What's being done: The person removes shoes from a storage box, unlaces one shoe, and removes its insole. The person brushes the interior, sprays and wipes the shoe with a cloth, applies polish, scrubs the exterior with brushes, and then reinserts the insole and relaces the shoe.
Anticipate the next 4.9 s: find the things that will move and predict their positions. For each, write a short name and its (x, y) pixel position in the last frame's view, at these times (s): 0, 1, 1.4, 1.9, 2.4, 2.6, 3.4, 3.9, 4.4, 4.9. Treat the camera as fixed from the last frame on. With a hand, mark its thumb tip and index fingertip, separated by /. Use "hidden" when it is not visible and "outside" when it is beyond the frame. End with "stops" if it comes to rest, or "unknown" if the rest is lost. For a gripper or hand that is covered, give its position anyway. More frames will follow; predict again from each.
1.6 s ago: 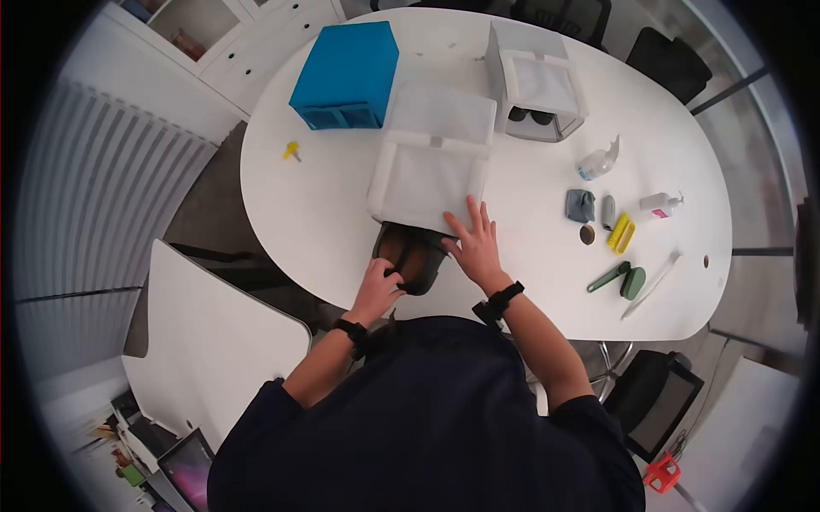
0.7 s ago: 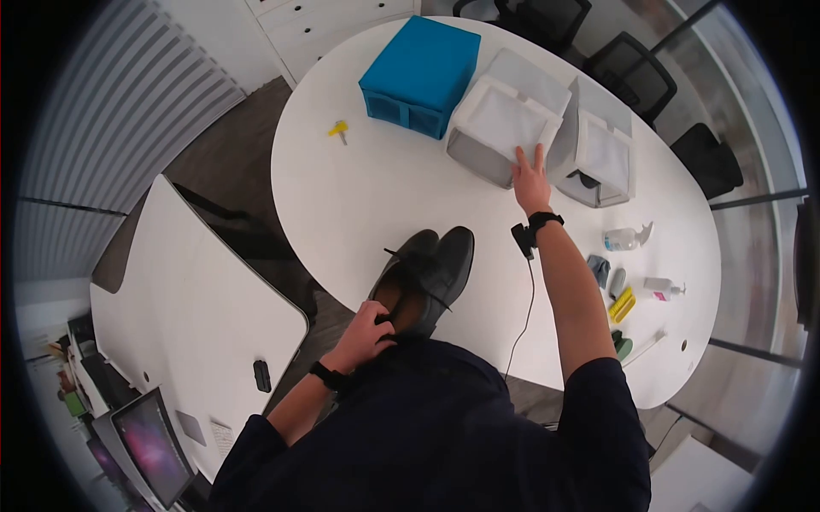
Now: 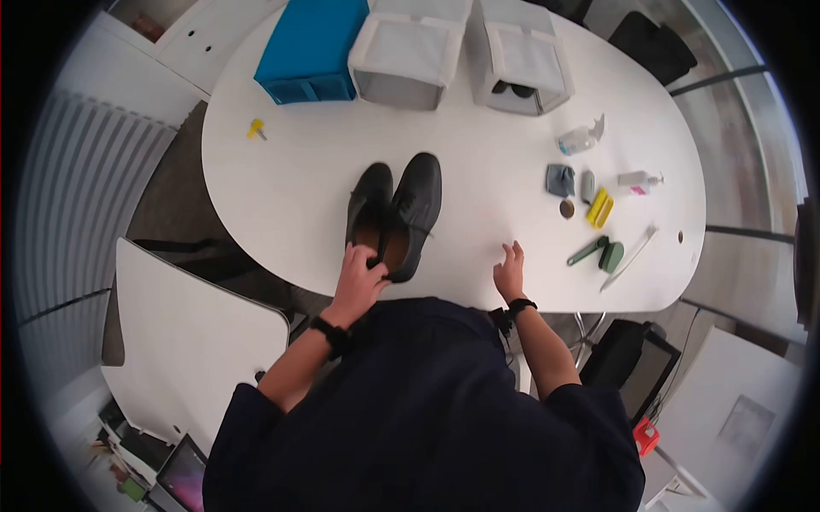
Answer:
black leather shoe: (368, 211) (385, 204) (375, 202) stops
black leather shoe: (413, 215) (439, 230) (467, 239) (463, 242) (471, 245) (470, 245) (464, 257) (450, 266) (505, 250) (494, 246)
black shoelace: (411, 215) (442, 233) (478, 244) (468, 243) (477, 253) (475, 252) (472, 260) (492, 260) (509, 260) (503, 249)
left hand: (389, 283)/(382, 274) (379, 261)/(381, 246) (364, 253)/(364, 245) (431, 257)/(430, 243) (460, 266)/(453, 257) (453, 269)/(448, 261) (458, 301)/(459, 298) (455, 273)/(457, 258) (496, 278)/(505, 269) (494, 268)/(499, 261)
right hand: (501, 264)/(506, 243) (459, 261)/(471, 249) (478, 275)/(487, 267) (470, 278)/(479, 279) (481, 301)/(483, 307) (483, 300)/(485, 305) (488, 315)/(487, 316) (505, 318)/(501, 317) (515, 281)/(513, 290) (502, 273)/(502, 266)

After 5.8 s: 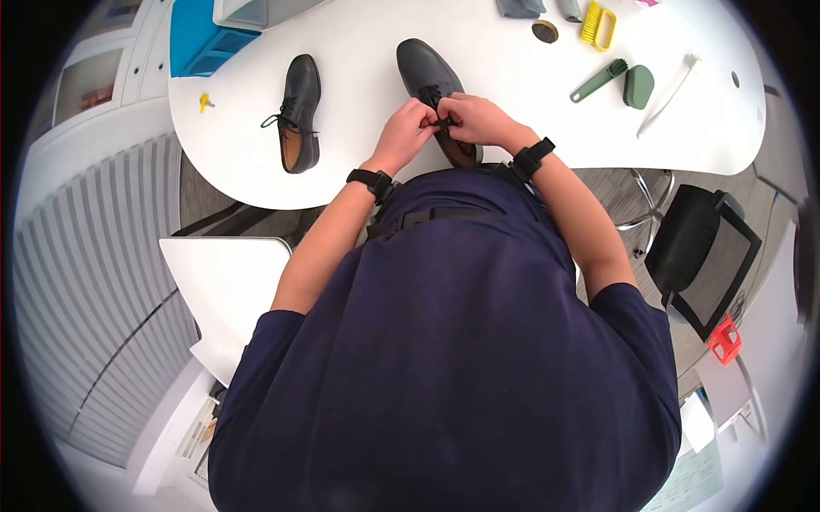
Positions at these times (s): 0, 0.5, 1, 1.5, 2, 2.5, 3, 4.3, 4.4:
black leather shoe: (437, 100) (437, 104) (437, 101) (453, 96) (445, 97) (450, 96) (455, 95) (448, 104) (448, 106)
black shoelace: (434, 102) (433, 109) (431, 99) (444, 94) (438, 91) (449, 91) (454, 89) (443, 101) (442, 102)
left hand: (434, 125)/(433, 120) (383, 173)/(391, 167) (423, 114)/(418, 106) (439, 108)/(429, 102) (435, 105)/(428, 103) (436, 108)/(428, 102) (440, 101)/(436, 92) (419, 84)/(424, 81) (418, 86)/(419, 84)
right hand: (451, 126)/(447, 116) (541, 121)/(554, 134) (439, 108)/(441, 94) (454, 106)/(456, 95) (444, 92)/(447, 88) (461, 94)/(458, 81) (472, 78)/(467, 74) (477, 117)/(464, 87) (478, 117)/(465, 88)

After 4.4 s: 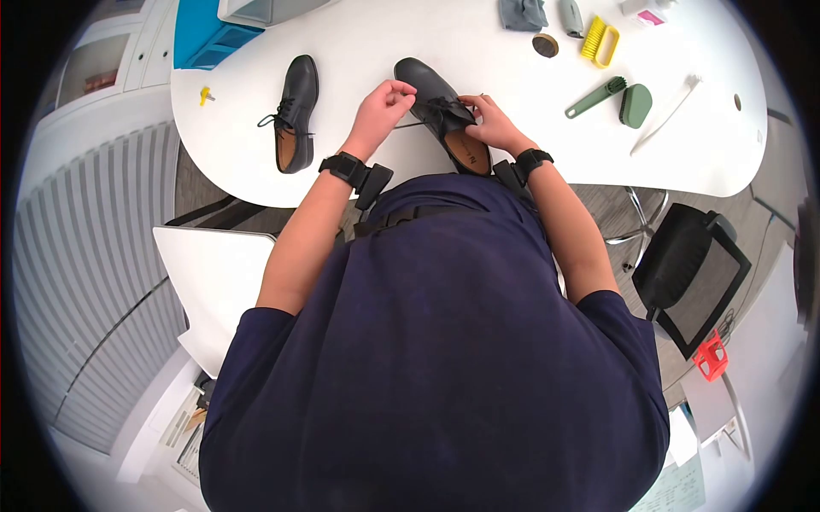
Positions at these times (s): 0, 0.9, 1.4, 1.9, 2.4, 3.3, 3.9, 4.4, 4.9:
black shoelace: (434, 114) (420, 111) (437, 116) (436, 113) (438, 112) (456, 108) (467, 111) (486, 100) (463, 103)
left hand: (411, 97)/(413, 95) (392, 113)/(396, 122) (415, 123)/(420, 120) (433, 115)/(426, 113) (433, 123)/(423, 119) (435, 122)/(429, 119) (436, 122)/(429, 117) (437, 102)/(431, 91) (423, 91)/(427, 92)
right hand: (471, 128)/(460, 99) (478, 132)/(474, 108) (471, 135)/(467, 134) (444, 108)/(446, 105) (450, 114)/(444, 102) (480, 109)/(466, 86) (496, 118)/(491, 95) (477, 143)/(481, 112) (484, 146)/(491, 118)

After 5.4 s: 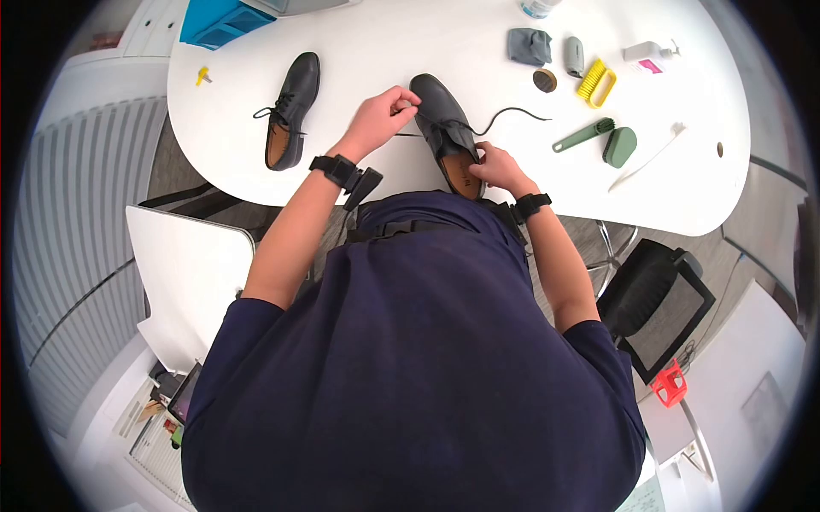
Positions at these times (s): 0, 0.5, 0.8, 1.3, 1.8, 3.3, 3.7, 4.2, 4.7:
black shoelace: (459, 128) (442, 135) (437, 133) (438, 135) (437, 138) (461, 128) (443, 127) (446, 72) (456, 85)
left hand: (415, 105)/(419, 104) (409, 154)/(413, 164) (420, 136)/(421, 132) (433, 129)/(426, 125) (433, 136)/(427, 134) (439, 135)/(435, 130) (438, 132)/(430, 128) (418, 105)/(424, 133) (438, 126)/(430, 121)
right hand: (473, 168)/(480, 147) (462, 125)/(463, 107) (451, 142)/(452, 135) (447, 123)/(449, 120) (444, 127)/(447, 124) (483, 125)/(476, 106) (458, 129)/(449, 112) (487, 95)/(498, 46) (457, 134)/(453, 114)

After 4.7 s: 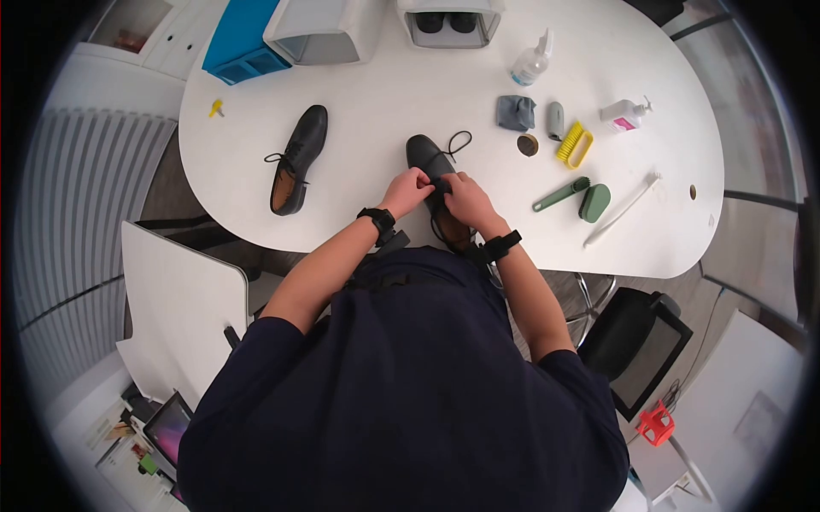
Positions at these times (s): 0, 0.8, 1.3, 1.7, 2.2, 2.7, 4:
black shoelace: (450, 150) (450, 153) (450, 152) (452, 152) (448, 153) (443, 155) (424, 154)
left hand: (431, 187)/(425, 182) (420, 177)/(417, 173) (430, 185)/(424, 182) (433, 178)/(427, 172) (428, 177)/(423, 173) (418, 174)/(420, 169) (387, 130)/(395, 118)
right hand: (449, 195)/(445, 177) (459, 216)/(460, 193) (456, 217)/(460, 193) stops

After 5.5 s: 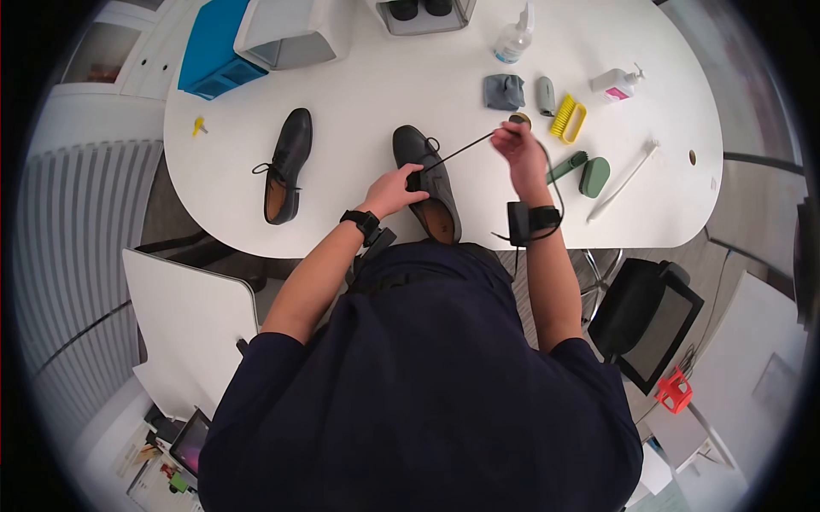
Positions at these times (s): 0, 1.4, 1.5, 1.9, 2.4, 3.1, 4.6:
black shoelace: (469, 146) (538, 140) (524, 161) (480, 150) (472, 140) (467, 150) (467, 150)
left hand: (427, 198)/(418, 170) (423, 197)/(416, 166) (419, 192)/(410, 166) (405, 188)/(406, 164) (403, 187)/(404, 163) (443, 191)/(440, 165) (412, 185)/(410, 178)
right hand: (526, 125)/(503, 125) (523, 126)/(520, 120) (499, 138)/(494, 133) (491, 145)/(477, 127) (521, 141)/(525, 141) (507, 120)/(505, 108) (448, 208)/(447, 203)

